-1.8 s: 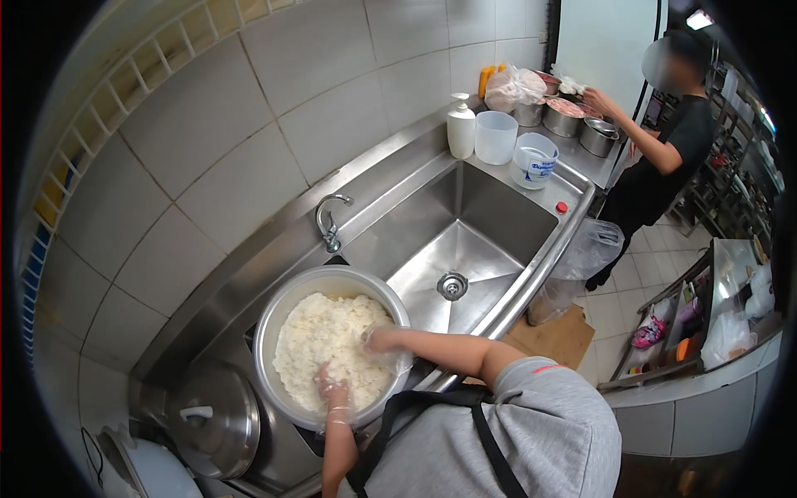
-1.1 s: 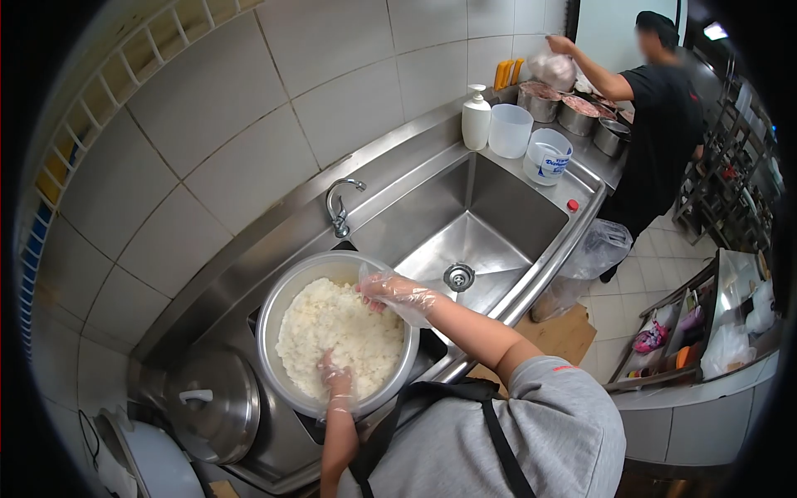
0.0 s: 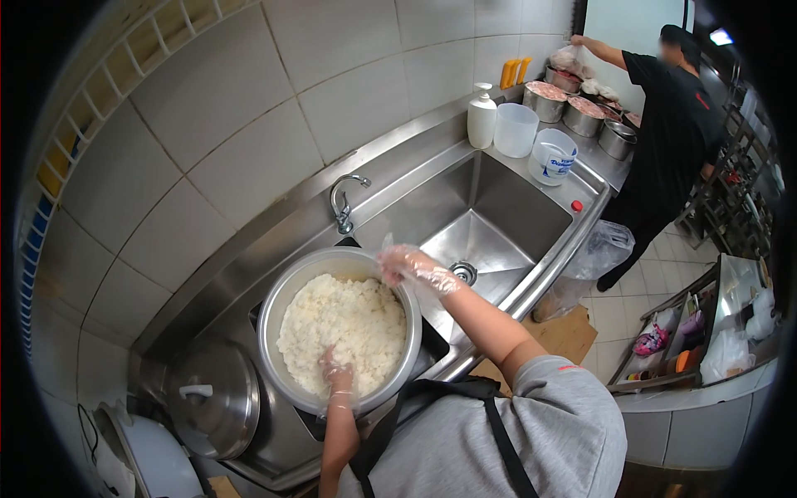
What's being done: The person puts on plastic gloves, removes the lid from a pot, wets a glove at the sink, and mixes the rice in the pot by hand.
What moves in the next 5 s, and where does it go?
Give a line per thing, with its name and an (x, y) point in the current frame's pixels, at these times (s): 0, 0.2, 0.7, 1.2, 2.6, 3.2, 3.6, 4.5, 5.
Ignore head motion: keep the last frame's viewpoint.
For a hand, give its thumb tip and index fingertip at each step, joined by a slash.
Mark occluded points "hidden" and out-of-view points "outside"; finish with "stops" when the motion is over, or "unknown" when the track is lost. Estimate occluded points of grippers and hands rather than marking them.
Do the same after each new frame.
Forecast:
cooked white rice: (340, 334) (340, 334) (339, 333) (336, 331) (340, 333) (335, 334) (330, 336) (326, 339) (325, 340)
left hand: (348, 365)/(333, 345) (348, 364)/(333, 344) (361, 362)/(331, 343) (344, 344)/(328, 345) (359, 377)/(331, 364) (351, 365)/(317, 352) (352, 360)/(318, 359) (338, 325)/(347, 322) (322, 307)/(329, 308)
right hand: (385, 254)/(380, 257) (417, 208)/(411, 211) (371, 276)/(371, 279) (354, 321)/(362, 318) (358, 315)/(370, 303) (347, 333)/(356, 340) (344, 331)/(350, 344) (347, 316)/(348, 319) (329, 321)/(319, 307)

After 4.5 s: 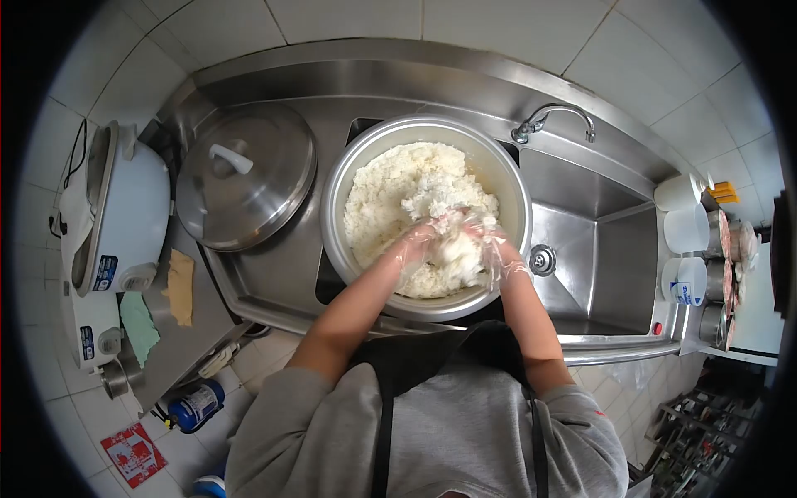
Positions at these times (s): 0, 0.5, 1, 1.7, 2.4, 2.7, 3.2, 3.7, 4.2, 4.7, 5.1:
left hand: (443, 217)/(448, 218) (451, 192)/(451, 195) (451, 231)/(429, 234) (456, 279)/(458, 272) (447, 231)/(463, 240) (448, 210)/(459, 218) (462, 214)/(455, 203) (462, 188)/(452, 188) (394, 206)/(391, 189) (392, 276)/(389, 248) (391, 278)/(393, 253)
right hand: (466, 224)/(460, 223) (446, 212)/(448, 189) (448, 179)/(460, 183) (473, 219)/(459, 213) (455, 234)/(455, 223) (452, 227)/(460, 202) (458, 227)/(464, 216) (470, 203)/(479, 188) (404, 272)/(406, 269) (430, 278)/(428, 270) (417, 254)/(412, 258)

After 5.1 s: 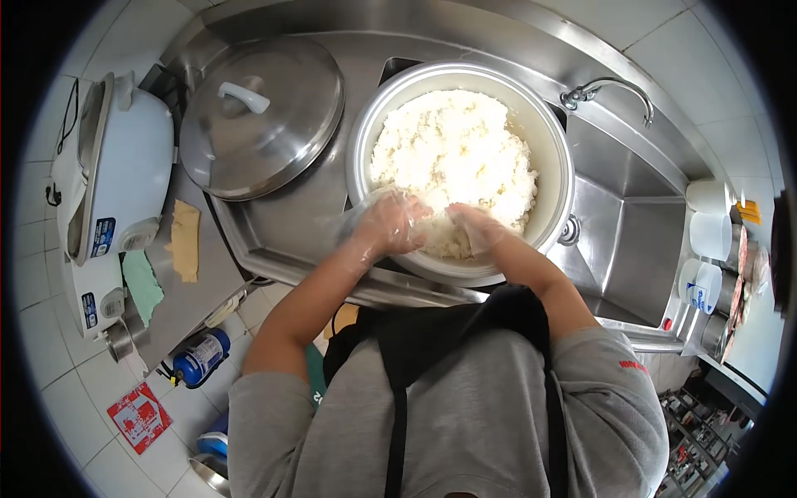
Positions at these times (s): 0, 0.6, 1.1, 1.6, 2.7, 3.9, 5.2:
cooked white rice: (452, 168) (454, 162) (461, 165) (463, 168) (463, 175) stops
left hand: (423, 237)/(427, 209) (436, 236)/(434, 183) (457, 207)/(445, 181) (472, 234)/(456, 174) (493, 210)/(484, 174) (521, 196)/(518, 181) (500, 189)/(502, 180)
right hand: (449, 210)/(442, 213) (454, 183)/(441, 187) (455, 209)/(462, 201) (462, 241)/(483, 197) (478, 209)/(496, 179) (500, 199)/(508, 175) (496, 204)/(502, 176)

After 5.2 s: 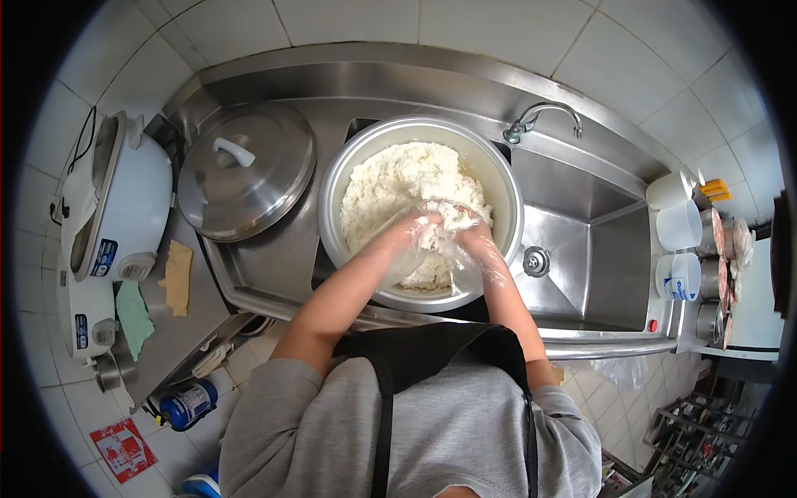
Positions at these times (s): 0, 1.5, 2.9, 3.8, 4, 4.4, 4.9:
cooked white rice: (415, 212) (418, 208) (416, 212) (413, 212) (415, 211) (400, 219) (399, 218)
left hand: (443, 215)/(448, 209) (429, 207)/(430, 212) (439, 207)/(439, 203) (427, 265)/(420, 245) (416, 265)/(427, 247) (414, 239)/(422, 236) (400, 224)/(414, 226)
right hand: (445, 232)/(449, 208) (419, 245)/(452, 215) (430, 200)/(443, 197) (437, 253)/(447, 243) (439, 267)/(438, 253) (416, 256)/(416, 226) (413, 243)/(412, 215)

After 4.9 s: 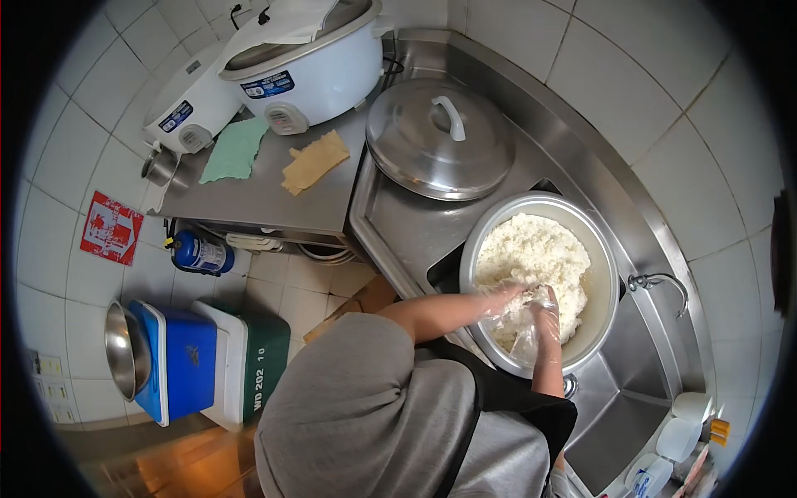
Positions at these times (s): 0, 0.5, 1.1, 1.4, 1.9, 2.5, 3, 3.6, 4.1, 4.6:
left hand: (529, 284)/(533, 293) (527, 287)/(534, 286) (546, 298)/(557, 283) (533, 295)/(542, 277) (535, 318)/(528, 312) (541, 312)/(538, 322) (529, 286)/(540, 298) (538, 302)/(541, 311) (553, 300)/(551, 306) (533, 278)/(531, 277)
right hand: (529, 305)/(542, 285) (521, 287)/(535, 280) (586, 285)/(582, 283) (563, 312)/(566, 311) (521, 349)/(518, 341) (532, 316)/(536, 313) (521, 291)/(539, 282) (543, 294)/(544, 297) (547, 316)/(558, 299) (559, 316)/(571, 312)

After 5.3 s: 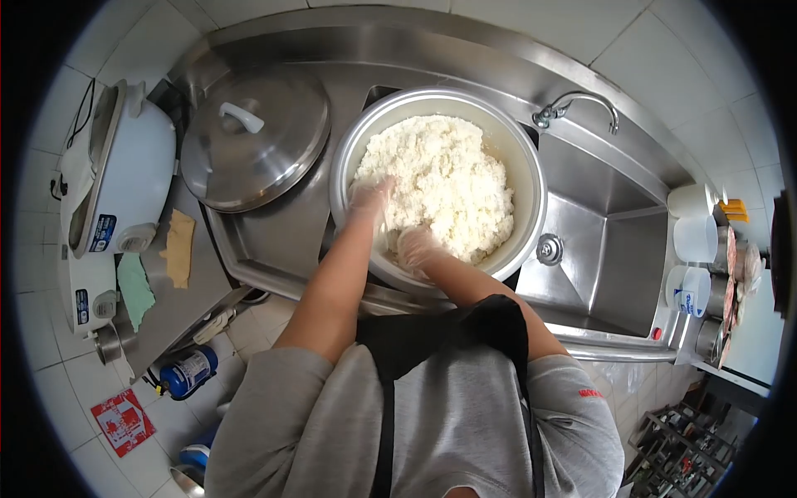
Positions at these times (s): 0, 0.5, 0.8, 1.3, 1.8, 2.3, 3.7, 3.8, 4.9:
left hand: (395, 182)/(385, 191) (390, 179)/(379, 182) (394, 179)/(375, 179) (401, 178)/(388, 195) (398, 183)/(384, 187) (387, 174)/(375, 186) (454, 242)/(449, 202) (453, 245)/(451, 214) (414, 165)/(431, 156)
right hand: (409, 253)/(413, 248) (449, 223)/(454, 223) (458, 215)/(469, 209) (440, 218)/(456, 207) (404, 247)/(405, 239) (447, 206)/(444, 202) (459, 231)/(456, 205) (457, 234)/(452, 210) (409, 243)/(408, 250)

